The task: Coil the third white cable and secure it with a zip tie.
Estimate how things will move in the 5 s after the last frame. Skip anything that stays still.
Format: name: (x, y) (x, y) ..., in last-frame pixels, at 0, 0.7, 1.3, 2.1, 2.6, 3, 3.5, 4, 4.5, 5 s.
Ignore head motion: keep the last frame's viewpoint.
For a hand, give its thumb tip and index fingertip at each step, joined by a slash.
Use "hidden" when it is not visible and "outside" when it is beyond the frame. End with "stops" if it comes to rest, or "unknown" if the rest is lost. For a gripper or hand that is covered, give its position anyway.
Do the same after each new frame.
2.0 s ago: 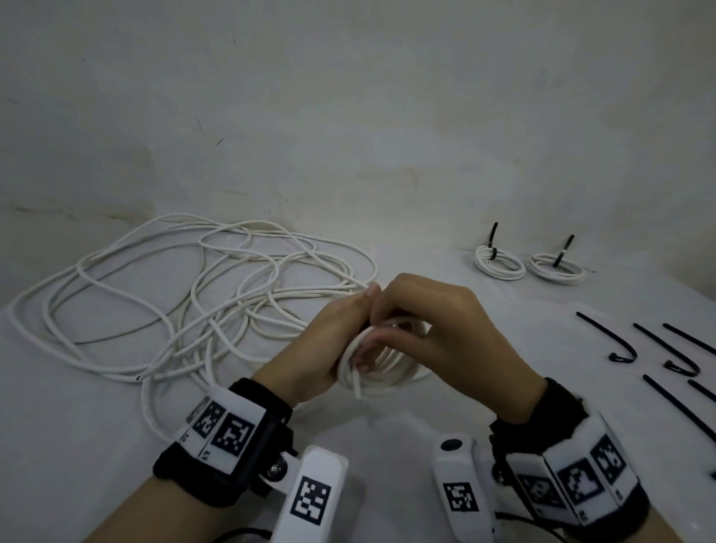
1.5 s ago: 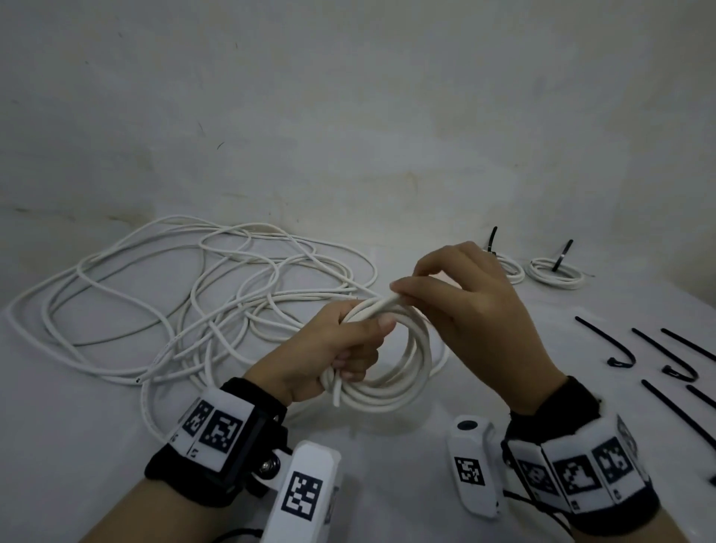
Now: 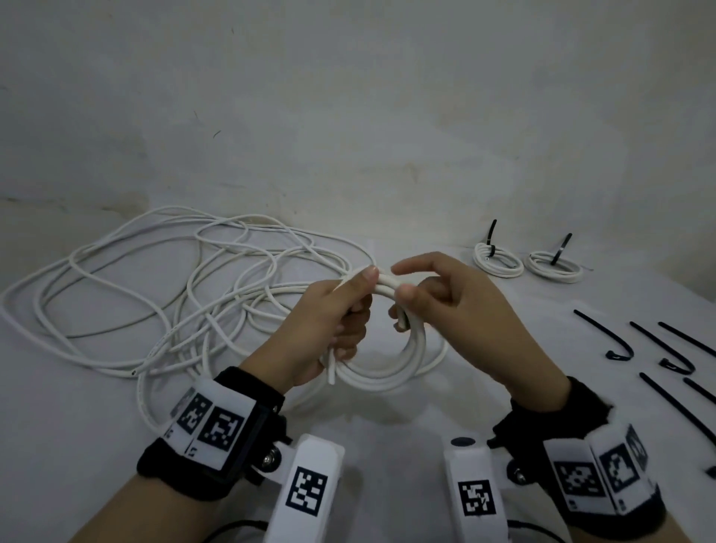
white cable: (378, 334) (380, 334) (363, 344) (396, 299) (388, 307) (400, 305) (416, 321) (414, 327) (419, 350) (411, 348)
black zip tie: (607, 333) (607, 333) (607, 333) (607, 333) (607, 333) (607, 333) (607, 333) (600, 330) (471, 279) (442, 261)
left hand: (376, 268)/(351, 305) (366, 261)/(392, 276) (347, 284)/(380, 302) (378, 305)/(372, 251) (366, 274)/(383, 241) (376, 273)/(392, 271) (390, 294)/(401, 302) (397, 304)/(402, 302) (406, 314)/(422, 301) (393, 313)/(416, 291)
right hand: (396, 287)/(389, 278) (394, 305)/(390, 303) (378, 324)/(367, 307) (412, 286)/(405, 258) (398, 303)/(396, 269) (408, 298)/(412, 265) (560, 260)/(555, 272) (621, 358)/(631, 352) (471, 276)/(483, 270) (424, 302)/(422, 303)

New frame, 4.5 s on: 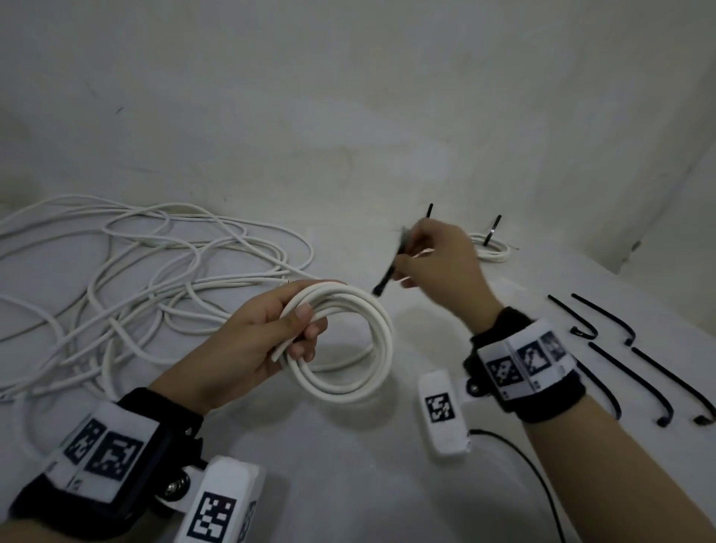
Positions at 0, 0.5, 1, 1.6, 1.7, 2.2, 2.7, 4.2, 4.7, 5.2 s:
white cable: (337, 341) (334, 340) (329, 352) (307, 361) (306, 361) (304, 362) (302, 380) (302, 375) (317, 376) (324, 372)
black zip tie: (394, 265) (358, 248) (350, 271) (346, 270) (348, 279) (323, 301) (322, 321) (322, 309) (336, 302) (332, 289)
left hand: (317, 306)/(343, 290) (312, 305)/(338, 281) (326, 316)/(355, 293) (330, 323)/(336, 303) (323, 320)/(333, 301) (325, 316)/(331, 301) (326, 331)/(337, 327) (332, 323)/(327, 310) (344, 317)/(337, 308) (334, 307)/(320, 311)
right hand: (398, 262)/(407, 255) (348, 291)/(344, 292) (337, 289)/(334, 300) (337, 285)/(338, 280) (356, 267)/(365, 248) (348, 283)/(338, 283) (336, 297)/(322, 298) (335, 270)/(339, 277) (368, 248)/(366, 259) (333, 276)/(340, 288)

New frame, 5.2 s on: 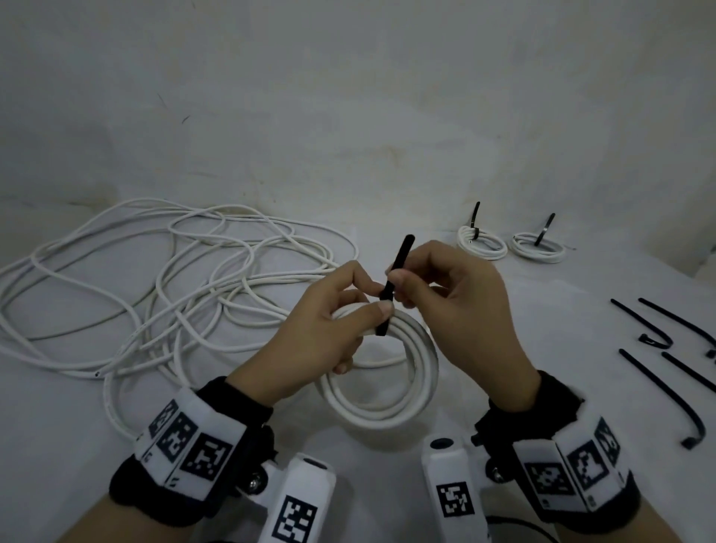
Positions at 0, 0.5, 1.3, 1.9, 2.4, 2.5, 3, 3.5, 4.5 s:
white cable: (379, 366) (360, 319) (388, 305) (394, 309) (389, 316) (391, 315) (384, 304) (384, 283) (392, 329)
black zip tie: (392, 283) (347, 247) (373, 236) (380, 241) (376, 254) (376, 254) (373, 239) (369, 219) (415, 251)
left hand: (389, 302)/(376, 305) (342, 260)/(338, 263) (367, 314)/(370, 252) (386, 321)/(380, 252) (367, 292)/(385, 267) (373, 295)/(387, 271) (380, 336)/(375, 249) (372, 318)/(367, 255) (379, 339)/(397, 298)
right hand: (388, 271)/(397, 282) (370, 304)/(375, 287) (413, 276)/(401, 283) (414, 287)/(402, 287) (403, 313)/(398, 297) (409, 315)/(404, 297) (407, 288)/(404, 276) (409, 300)/(401, 245) (392, 302)/(382, 300)

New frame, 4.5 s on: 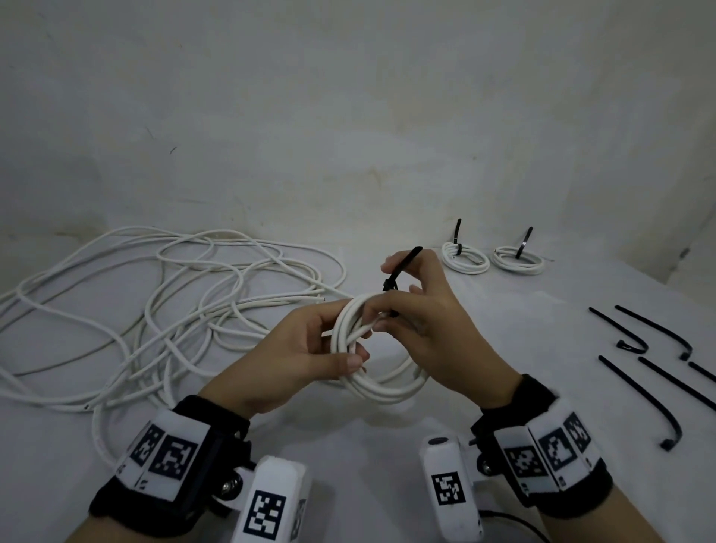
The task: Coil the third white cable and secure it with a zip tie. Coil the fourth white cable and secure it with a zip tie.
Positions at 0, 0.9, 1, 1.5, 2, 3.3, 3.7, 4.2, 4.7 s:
white cable: (378, 348) (361, 309) (361, 311) (343, 365) (356, 377) (506, 272) (497, 287) (495, 295) (495, 295)
black zip tie: (397, 272) (347, 241) (348, 241) (330, 289) (361, 302) (501, 232) (493, 258) (480, 264) (480, 264)
white cable: hidden hidden hidden hidden hidden (363, 285) (363, 285) (395, 292) (382, 256)
left hand: (366, 359)/(381, 318) (355, 321)/(331, 247) (349, 319)/(333, 246) (341, 300)/(338, 301) (363, 318)/(348, 326) (415, 335)/(407, 312) (421, 372)/(411, 329) (399, 339)/(401, 337) (358, 253)/(354, 287)
right hand: (378, 321)/(368, 321) (386, 284)/(372, 264) (386, 286)/(370, 267) (345, 292)/(341, 271) (356, 278)/(364, 287) (514, 257)/(513, 280) (504, 278)/(521, 296) (499, 261)/(496, 267) (412, 240)/(413, 259)

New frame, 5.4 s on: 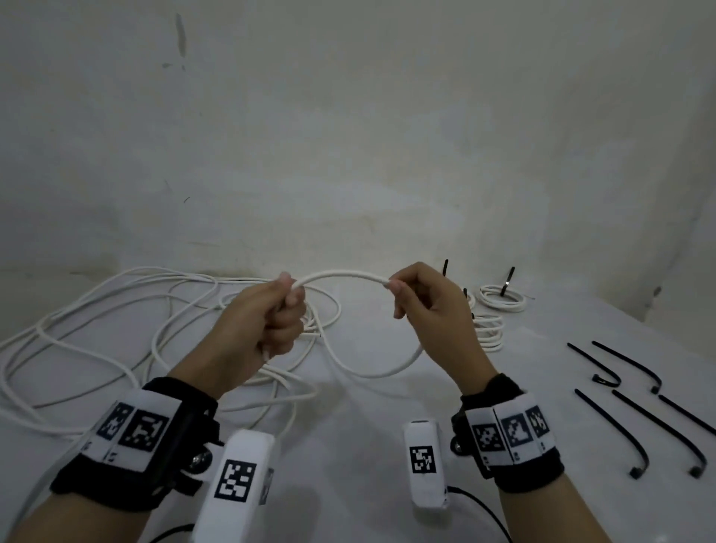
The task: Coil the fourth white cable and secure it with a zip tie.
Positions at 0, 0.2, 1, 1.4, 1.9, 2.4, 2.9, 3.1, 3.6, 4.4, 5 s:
white cable: (356, 319) (334, 282) (367, 333) (358, 332) (278, 298) (284, 319) (345, 368) (349, 362) (294, 315) (317, 347) (340, 364)
left hand: (287, 269)/(289, 303) (254, 236)/(271, 249) (366, 312)/(361, 340) (338, 285)/(352, 318) (246, 271)/(252, 284) (270, 279)/(283, 300) (356, 323)/(355, 357) (349, 314)/(348, 344) (259, 276)/(276, 290) (309, 296)/(324, 320) (343, 314)/(342, 339)
right hand: (393, 281)/(393, 291) (396, 305)/(395, 296) (383, 311)/(391, 309) (412, 289)/(412, 305) (388, 324)/(379, 320) (348, 382)/(306, 376) (353, 343)/(386, 338) (382, 317)/(413, 327) (426, 316)/(418, 308) (319, 379)/(320, 361) (342, 324)/(340, 315)

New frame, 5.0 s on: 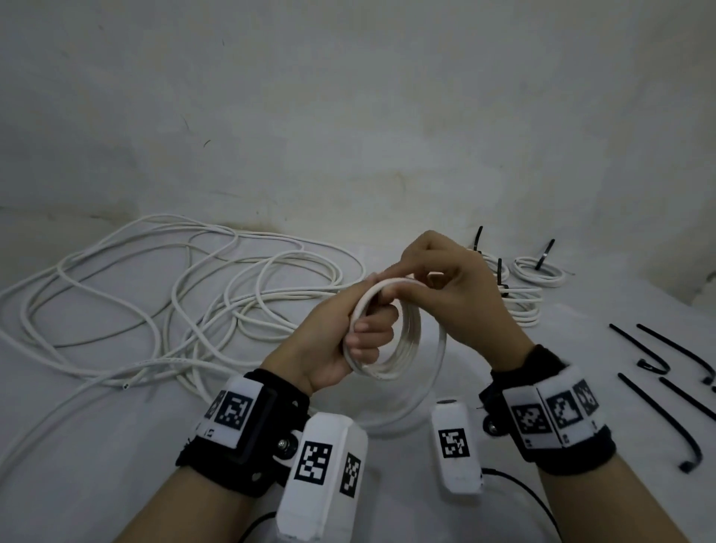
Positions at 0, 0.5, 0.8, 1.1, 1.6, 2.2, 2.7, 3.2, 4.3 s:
white cable: (387, 328) (383, 316) (393, 328) (399, 337) (402, 332) (466, 277) (468, 274) (436, 294) (401, 309)
left hand: (380, 274)/(381, 301) (362, 254)/(361, 294) (384, 272)/(378, 305) (391, 277)/(382, 307) (389, 270)/(394, 305) (378, 306)/(379, 335) (324, 224)/(341, 245) (346, 258)/(350, 270) (411, 234)/(412, 218)
right hand: (381, 285)/(380, 275) (404, 269)/(377, 287) (394, 265)/(393, 306) (396, 261)/(413, 307) (412, 261)/(432, 311) (516, 231)/(512, 278) (525, 224)/(518, 273) (481, 241)/(482, 288) (435, 249)/(443, 300)

